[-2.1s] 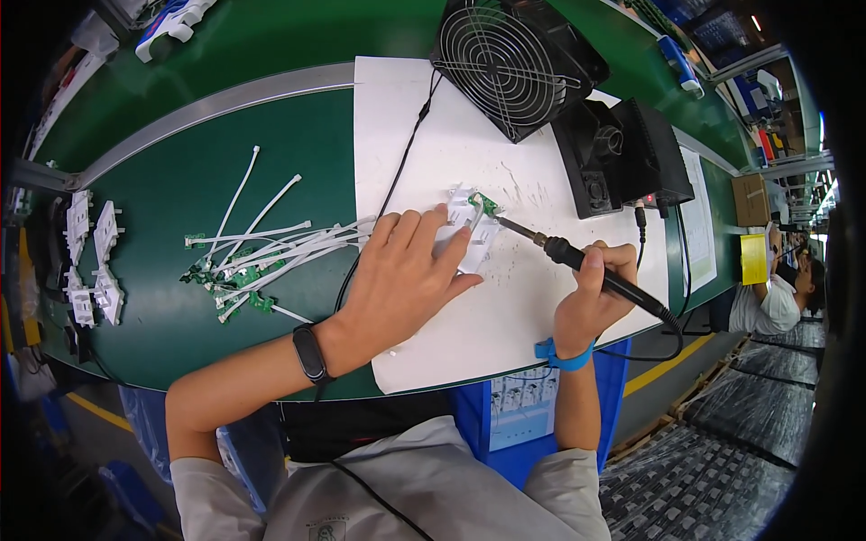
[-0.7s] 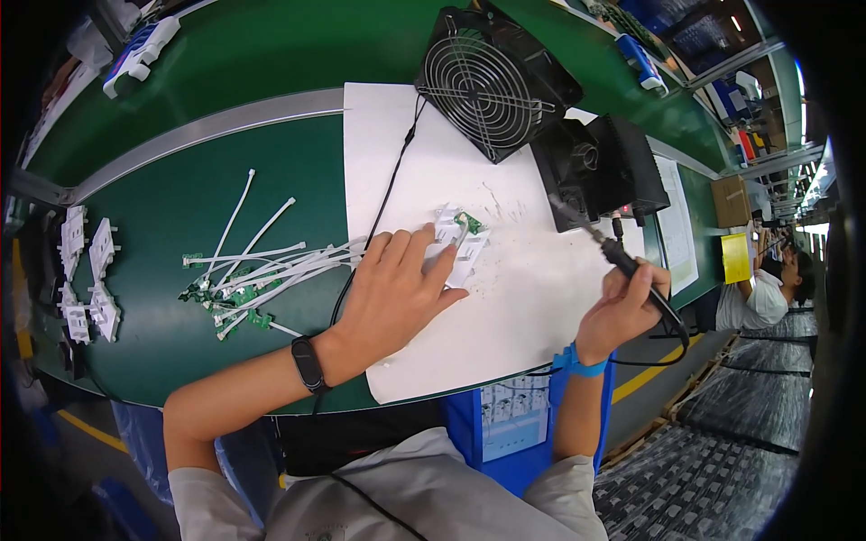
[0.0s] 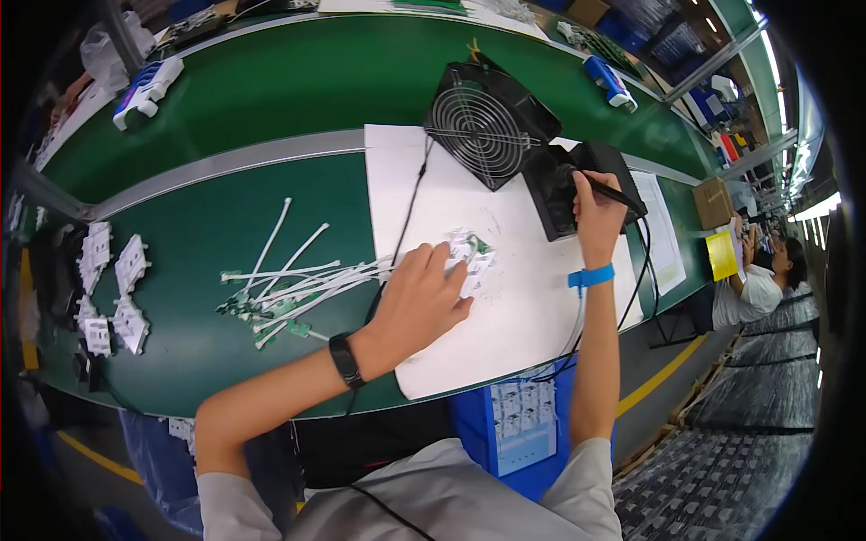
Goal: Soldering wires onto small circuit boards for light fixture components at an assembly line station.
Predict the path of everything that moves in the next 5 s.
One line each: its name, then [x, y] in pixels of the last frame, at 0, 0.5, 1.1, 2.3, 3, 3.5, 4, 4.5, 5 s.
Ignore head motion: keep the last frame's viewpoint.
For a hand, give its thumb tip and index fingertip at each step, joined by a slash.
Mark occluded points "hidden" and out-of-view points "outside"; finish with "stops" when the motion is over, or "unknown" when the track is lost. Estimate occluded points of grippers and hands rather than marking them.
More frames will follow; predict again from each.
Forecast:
black soldering iron: [602, 188] [601, 190] [601, 190] [601, 190] [601, 190] [601, 190] [614, 194] [580, 252] [545, 256]
white plastic housing with wired board: [467, 264] [252, 143] [132, 140] stops
white plastic housing: [131, 262] [131, 262] [143, 252] [223, 275] [270, 241] [404, 246] [463, 246] [461, 253] [449, 256]
small green circuit board with white wire: hidden hidden [238, 272] [237, 263] [278, 221] [415, 222] [472, 241] [474, 247] [464, 252]
left hand: [464, 300]/[462, 264] [310, 140]/[284, 113] [156, 279]/[137, 230] [216, 269]/[247, 241] [271, 218]/[263, 229] [416, 231]/[399, 226] [472, 249]/[459, 226] [457, 274]/[464, 234] [434, 283]/[460, 258]
right hand: [580, 174]/[583, 177] [486, 254]/[497, 250] [243, 265]/[244, 254] [253, 262]/[260, 257] [298, 272]/[289, 253] [547, 221]/[550, 227] [595, 181]/[601, 182] [579, 244]/[584, 245] [545, 248]/[553, 251]

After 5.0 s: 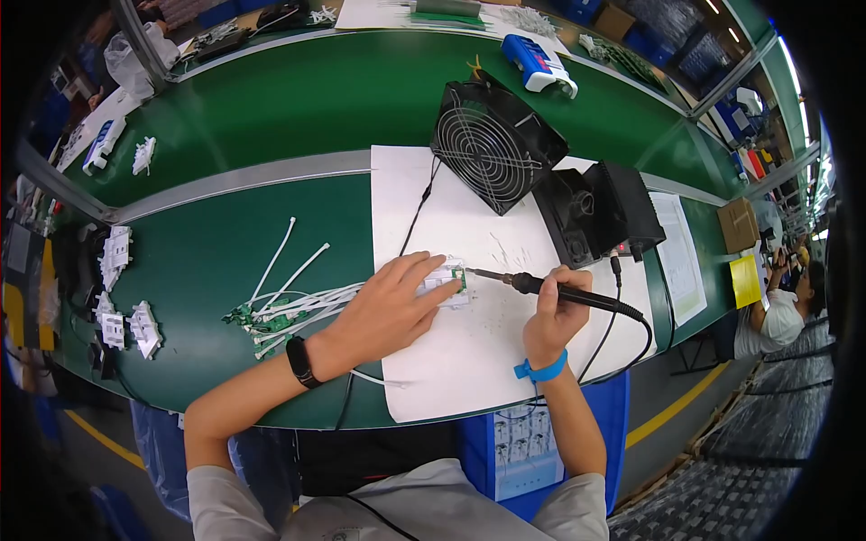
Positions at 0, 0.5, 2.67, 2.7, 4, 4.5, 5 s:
black soldering iron: [541, 285] [537, 283] [571, 279] [572, 276] [531, 284] [542, 283] [546, 289]
white plastic housing: [444, 281] [443, 284] [441, 277] [443, 275] [469, 279] stops
small green circuit board with white wire: [460, 277] [458, 279] [461, 271] [464, 268] [478, 257] stops
left hand: [429, 308]/[455, 283] [427, 310]/[456, 284] [414, 311]/[443, 278] [419, 310]/[446, 277] [464, 323]/[464, 284] stops
right hand: [543, 276]/[552, 279] [541, 271]/[547, 277] [575, 267]/[572, 276] [580, 266]/[576, 275] [543, 279]/[553, 292] [564, 276]/[565, 288] [568, 284]/[571, 296]

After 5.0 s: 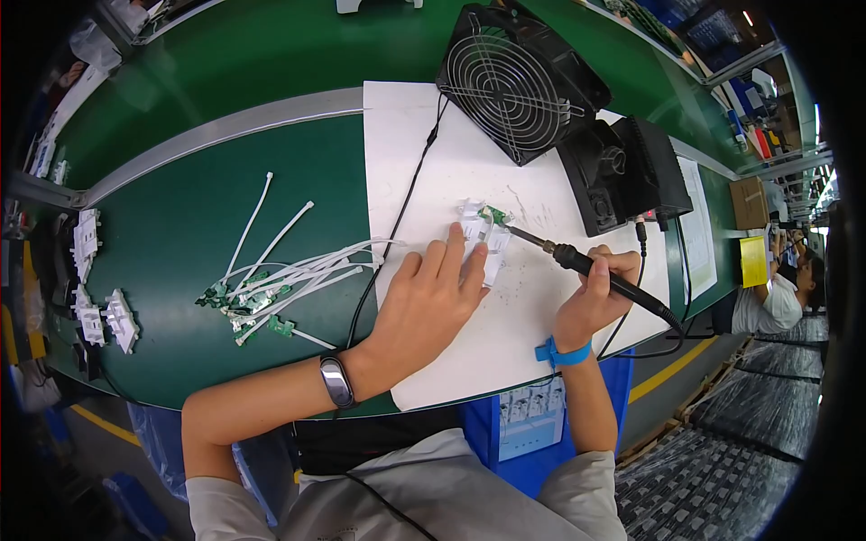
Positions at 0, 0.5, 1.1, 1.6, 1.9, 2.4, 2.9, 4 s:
black soldering iron: [582, 264] [585, 258] [681, 240] [652, 181] [639, 175] stops
white plastic housing: [483, 239] [480, 241] [485, 242] [485, 249] [449, 257] [80, 161] stops
white plastic housing: [120, 321] [120, 321] [120, 321] [120, 321] [120, 321] [120, 321] [123, 321] [172, 313]
small green circuit board with white wire: hidden hidden hidden hidden hidden hidden [206, 289] [179, 283]
left hand: [472, 291]/[476, 247] [470, 291]/[474, 247] [471, 289]/[474, 246] [474, 290]/[479, 246] [464, 279]/[462, 220] [218, 154]/[168, 98] [143, 341]/[113, 298] [191, 330]/[138, 286]
right hand: [598, 254]/[598, 266] [600, 241]/[597, 258] [694, 242]/[688, 249] [622, 155]/[623, 157] [621, 184]/[624, 170] [324, 313]/[315, 293] [215, 284]/[215, 276] [194, 290]/[199, 288]

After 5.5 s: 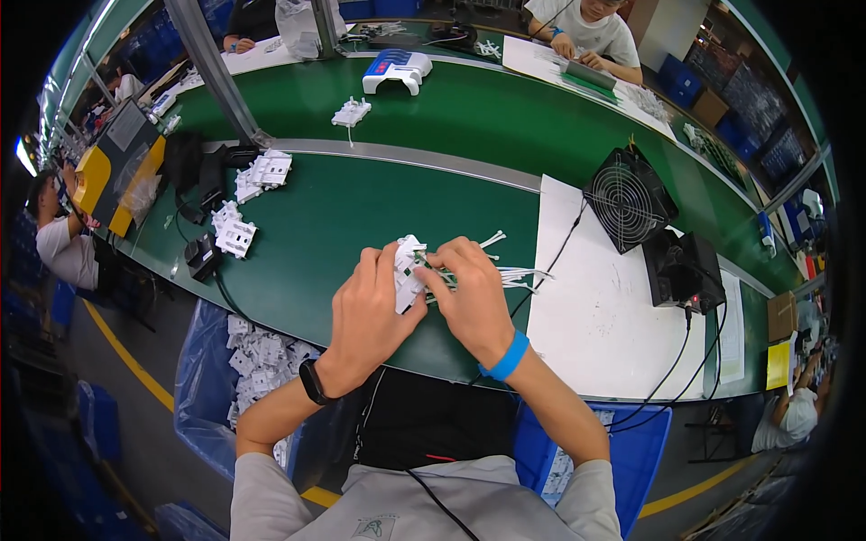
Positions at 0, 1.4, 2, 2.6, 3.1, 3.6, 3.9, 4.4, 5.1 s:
black soldering iron: [690, 268] [690, 268] [697, 273] [690, 263] [701, 279] [654, 309] [647, 312] [648, 312] [653, 305]
white plastic housing: [409, 272] [569, 266] [587, 299] [591, 293] [593, 288] [584, 286] stops
small green circuit board with white wire: [422, 260] [585, 268] [599, 298] [604, 294] [605, 288] [595, 288] [594, 292] [595, 293] hidden
left hand: [416, 293]/[396, 245] [577, 269]/[567, 261] [596, 299]/[590, 277] [596, 294]/[591, 275] [598, 290]/[591, 271] [569, 305]/[590, 279] [566, 306]/[592, 289] [566, 306]/[592, 290] [574, 310]/[593, 288]
right hand: [425, 270]/[435, 262] [568, 295]/[568, 291] [685, 257]/[685, 261] [677, 246]/[680, 252] [699, 261]/[697, 264] [654, 302]/[658, 302] [650, 304]/[654, 309] [652, 305]/[653, 310] [659, 298]/[654, 303]

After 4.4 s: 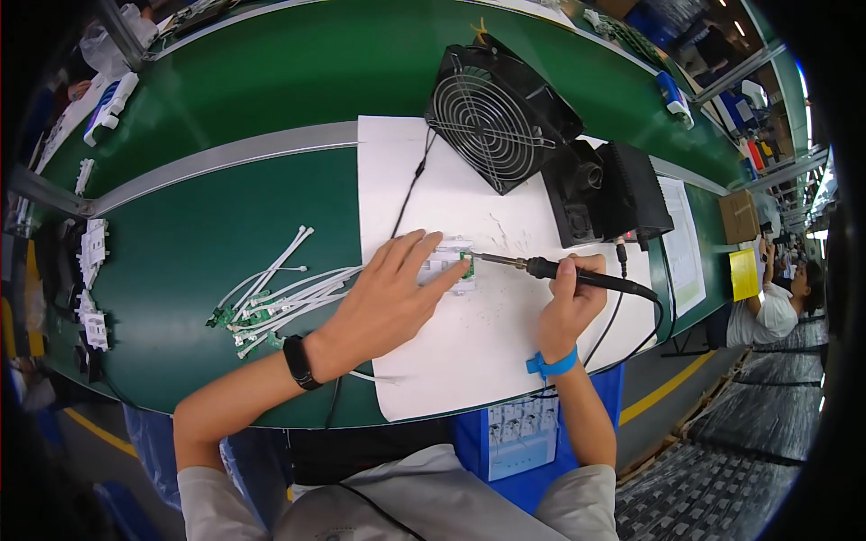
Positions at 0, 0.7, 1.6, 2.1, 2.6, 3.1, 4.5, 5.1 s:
black soldering iron: [558, 270] [565, 257] [549, 287] [552, 281] [567, 271] [547, 288] stops
small green circuit board with white wire: [467, 264] hidden [451, 262] [450, 260] [460, 240] [467, 237] stops
left hand: [429, 291]/[461, 261] [444, 290]/[462, 258] [417, 290]/[447, 258] [412, 294]/[447, 258] [433, 304]/[442, 264] [456, 302]/[445, 269] stops
right hand: [561, 259]/[564, 266] [574, 240]/[568, 243] [543, 272]/[553, 282] [545, 269]/[552, 280] [558, 267]/[568, 265] [551, 264]/[557, 285] [566, 281]/[570, 301] [561, 275]/[567, 299]

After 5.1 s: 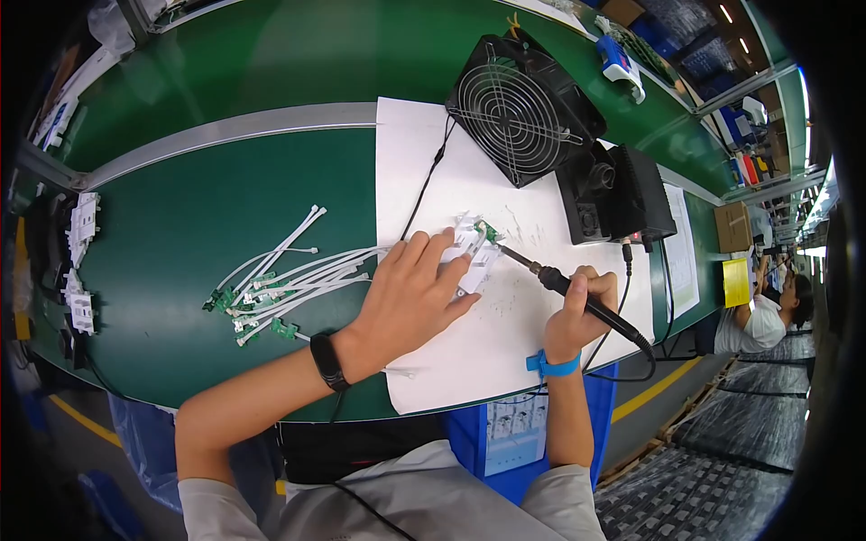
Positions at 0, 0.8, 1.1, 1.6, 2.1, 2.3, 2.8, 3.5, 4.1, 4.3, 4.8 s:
black soldering iron: [568, 288] [610, 288] [660, 229] [634, 195] [625, 191] stops
white plastic housing: [472, 252] [473, 252] [472, 254] [471, 254] [374, 202] [148, 165] [120, 205] stops
white plastic housing: [84, 219] [84, 219] [84, 219] [84, 219] [84, 219] [84, 219] [93, 209] [111, 292] [174, 320] [170, 322] [182, 323]
small green circuit board with white wire: hidden hidden hidden hidden hidden hidden hidden [228, 166] [180, 266] [196, 259] [207, 271]
left hand: [466, 295]/[461, 263] [467, 295]/[463, 261] [463, 295]/[457, 258] [468, 291]/[459, 259] [396, 251]/[378, 210] [197, 176]/[180, 160] [110, 222]/[89, 185] [84, 252]/[142, 215] [145, 241]/[204, 251] [158, 253]/[206, 265] [220, 299]/[220, 281]
right hand: [577, 270]/[580, 294] [634, 277]/[623, 296] [671, 216]/[662, 235] [609, 170]/[613, 174] [590, 226]/[600, 212] [550, 255]/[551, 240] [363, 314]/[357, 298] [227, 183]/[234, 174] [196, 268]/[190, 254] [209, 261]/[209, 255] [213, 266]/[223, 253]

